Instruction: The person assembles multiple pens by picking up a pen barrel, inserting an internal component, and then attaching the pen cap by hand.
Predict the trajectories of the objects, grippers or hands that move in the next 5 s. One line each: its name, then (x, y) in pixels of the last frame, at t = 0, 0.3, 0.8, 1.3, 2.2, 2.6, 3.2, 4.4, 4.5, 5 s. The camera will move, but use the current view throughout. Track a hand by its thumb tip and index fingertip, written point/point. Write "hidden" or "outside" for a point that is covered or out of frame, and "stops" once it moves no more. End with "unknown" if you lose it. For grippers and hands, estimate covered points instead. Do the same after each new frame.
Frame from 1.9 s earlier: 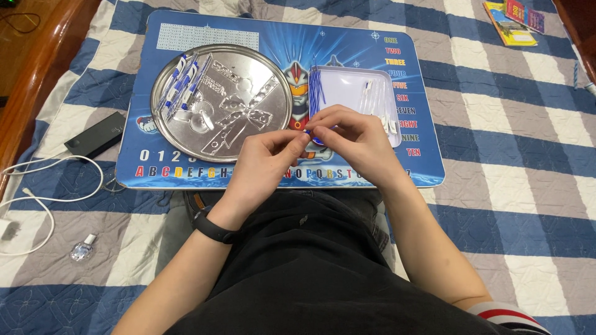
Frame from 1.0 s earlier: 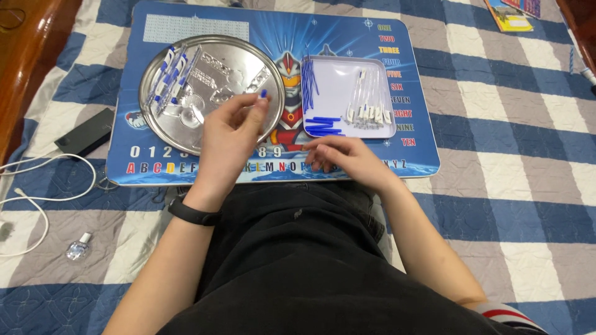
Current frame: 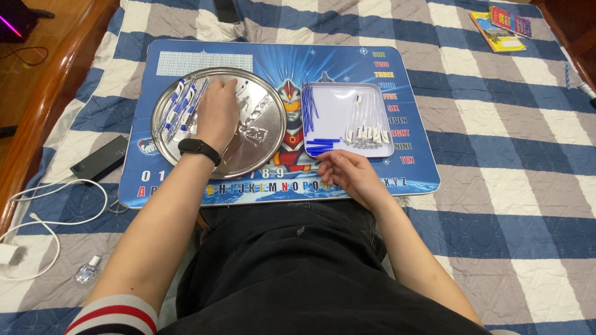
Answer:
blue and white pen: (235, 91) (229, 92) (203, 92) (197, 90) (182, 84) stops
left hand: (233, 103)/(233, 83) (229, 100)/(228, 99) (203, 95)/(204, 95) (222, 106)/(228, 97) (290, 185)/(300, 181) (280, 185)/(287, 189) (276, 175)/(284, 179) (259, 130)/(260, 129) (261, 132)/(261, 130) (265, 136)/(265, 132)
right hand: (334, 154)/(318, 156) (331, 156)/(317, 158) (347, 110)/(351, 99) (353, 104)/(357, 99) (344, 112)/(354, 103) (330, 121)/(337, 108) (328, 115)/(335, 100) (299, 94)/(300, 80) (298, 92)/(299, 79) (306, 104)/(308, 93)

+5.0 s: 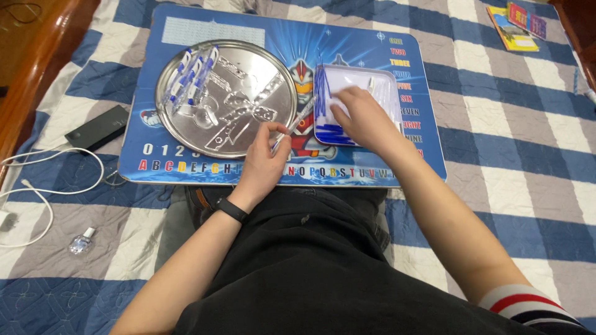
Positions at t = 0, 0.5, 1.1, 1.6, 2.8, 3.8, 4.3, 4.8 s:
clear pen barrel with white clip: (292, 126) (296, 127) (294, 132) (295, 132) (279, 120) (297, 140) (289, 140) (287, 142)
left hand: (288, 139)/(287, 133) (288, 141)/(289, 135) (288, 142)/(289, 136) (289, 143)/(290, 136) (287, 121)/(294, 131) (310, 141)/(307, 132) (299, 137)/(300, 136) (290, 142)/(294, 147)
right hand: (332, 107)/(333, 94) (353, 141)/(349, 132) (335, 136)/(335, 125) (340, 135)/(340, 129) (360, 124)/(354, 115) (317, 135)/(312, 124) (315, 121)/(311, 115) (311, 137)/(311, 127)

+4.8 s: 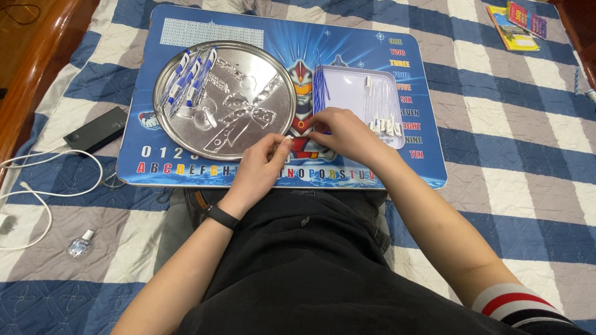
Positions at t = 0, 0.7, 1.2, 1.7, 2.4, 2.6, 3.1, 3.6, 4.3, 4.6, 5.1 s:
clear pen barrel with white clip: (284, 140) (285, 143) (284, 144) (285, 144) (285, 145) (286, 145) (285, 146) (281, 149) (264, 132) (265, 137) (273, 145)
thin blue ink refill: hidden hidden hidden hidden (329, 89) (329, 91) (331, 93) (333, 76) (311, 117) (313, 117) (315, 120)
left hand: (287, 141)/(291, 146) (289, 142)/(292, 148) (289, 143)/(293, 149) (290, 144)/(293, 151) (290, 144)/(294, 151) (290, 145)/(294, 150) (291, 146)/(293, 151) (290, 147)/(300, 133) (281, 126)/(282, 122) (282, 130)/(284, 130) (290, 141)/(289, 142)
right hand: (308, 136)/(309, 126) (324, 103)/(321, 91) (323, 99)/(324, 92) (317, 118)/(326, 118) (322, 101)/(330, 104) (327, 98)/(331, 100) (332, 100)/(338, 101) (338, 98)/(335, 90) (341, 113)/(335, 108) (342, 105)/(339, 107) (343, 97)/(337, 104)

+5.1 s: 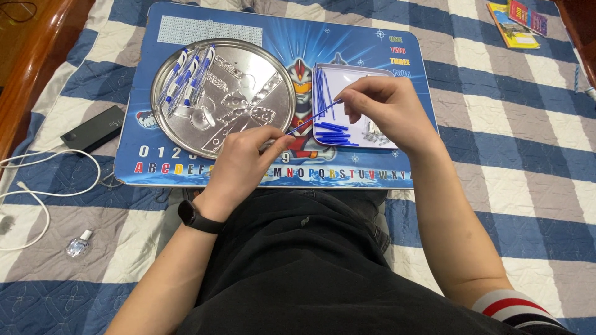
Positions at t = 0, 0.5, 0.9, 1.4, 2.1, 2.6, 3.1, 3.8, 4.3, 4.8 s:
clear pen barrel with white clip: (272, 142) (275, 145) (276, 147) (276, 148) (278, 149) (273, 147) (273, 147) (281, 140) stops
thin blue ink refill: (314, 117) (280, 143) hidden hidden hidden hidden hidden hidden hidden hidden
blue pen cap: hidden hidden hidden hidden hidden hidden (331, 124) (325, 108) (311, 121) (313, 123)
left hand: (289, 138)/(288, 139) (292, 139)/(292, 135) (294, 142)/(292, 139) (294, 142)/(292, 140) (295, 144)/(293, 140) (290, 138)/(290, 137) (289, 139)/(289, 138) (293, 135)/(296, 130) (301, 136)/(304, 131) (298, 136)/(302, 130)
right hand: (342, 95)/(337, 101) (305, 105)/(299, 118) (302, 116)/(300, 94) (318, 104)/(318, 90) (308, 104)/(316, 89) (329, 128)/(332, 127) (335, 127)/(336, 123) (326, 114)/(323, 88) (307, 122)/(309, 110) (309, 125)/(312, 113)

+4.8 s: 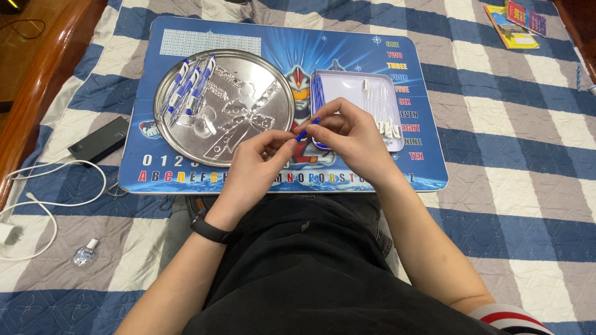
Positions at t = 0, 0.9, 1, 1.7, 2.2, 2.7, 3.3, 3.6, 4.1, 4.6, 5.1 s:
clear pen barrel with white clip: (281, 148) (284, 149) (283, 149) (288, 142) (291, 140) (296, 143) (280, 140) (276, 148) (251, 128) (237, 105) (247, 105)
left hand: (295, 142)/(299, 137) (301, 144)/(303, 140) (301, 144)/(304, 139) (298, 142)/(302, 136) (296, 143)/(298, 129) (302, 146)/(301, 137) (276, 131)/(270, 166) (287, 134)/(280, 166) (260, 128)/(260, 136) (236, 123)/(236, 103) (245, 111)/(252, 107)
right hand: (304, 131)/(308, 120) (304, 133)/(313, 119) (306, 129)/(315, 120) (303, 131)/(295, 138) (301, 139)/(292, 147) (327, 121)/(312, 113) (309, 151)/(299, 157) (302, 154)/(295, 160) stops

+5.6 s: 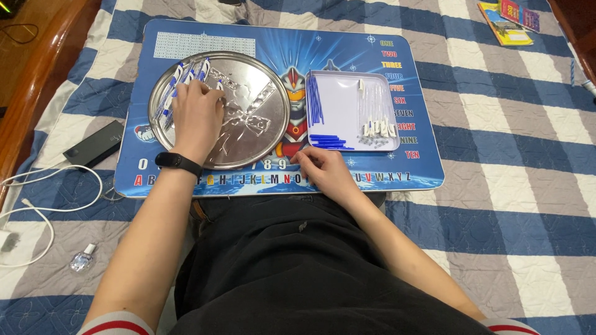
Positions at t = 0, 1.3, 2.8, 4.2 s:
clear pen barrel with white clip: (219, 91) (192, 100) stops
blue pen cap: (205, 115) hidden (190, 123) (190, 123)
clear pen barrel with white clip: (360, 98) (360, 98) hidden (281, 139)
left hand: (217, 106)/(221, 99) (235, 111)/(239, 99) (272, 124)/(274, 113) (281, 143)/(285, 155)
right hand: (299, 156)/(292, 161) (345, 112)/(345, 108) (325, 114)/(318, 85) (309, 139)/(310, 135)

